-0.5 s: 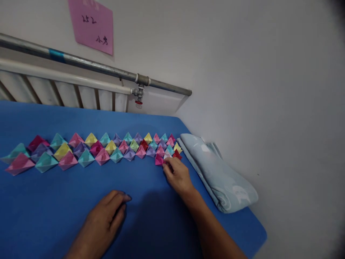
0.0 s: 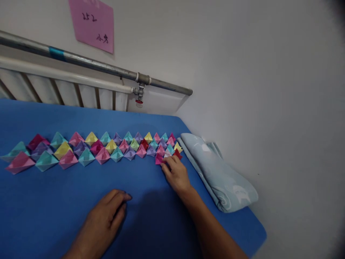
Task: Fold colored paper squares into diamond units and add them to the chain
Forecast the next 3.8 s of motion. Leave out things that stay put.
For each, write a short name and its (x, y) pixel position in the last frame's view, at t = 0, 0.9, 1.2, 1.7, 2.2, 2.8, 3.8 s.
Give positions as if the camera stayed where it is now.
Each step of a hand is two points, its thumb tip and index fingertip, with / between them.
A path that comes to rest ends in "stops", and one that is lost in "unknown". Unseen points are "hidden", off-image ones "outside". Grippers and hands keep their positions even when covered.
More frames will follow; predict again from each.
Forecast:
right hand: (163, 163)/(161, 161) (163, 161)/(160, 161) (170, 158)/(168, 156) (174, 161)/(171, 159) (174, 160)/(171, 160) (175, 160)/(172, 157) (149, 171)/(148, 164)

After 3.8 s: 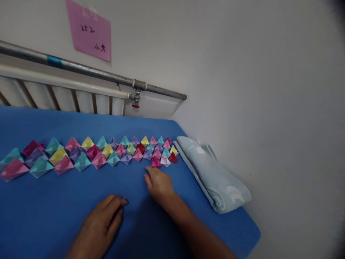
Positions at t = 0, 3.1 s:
right hand: (145, 175)/(145, 168) (133, 187)/(128, 184)

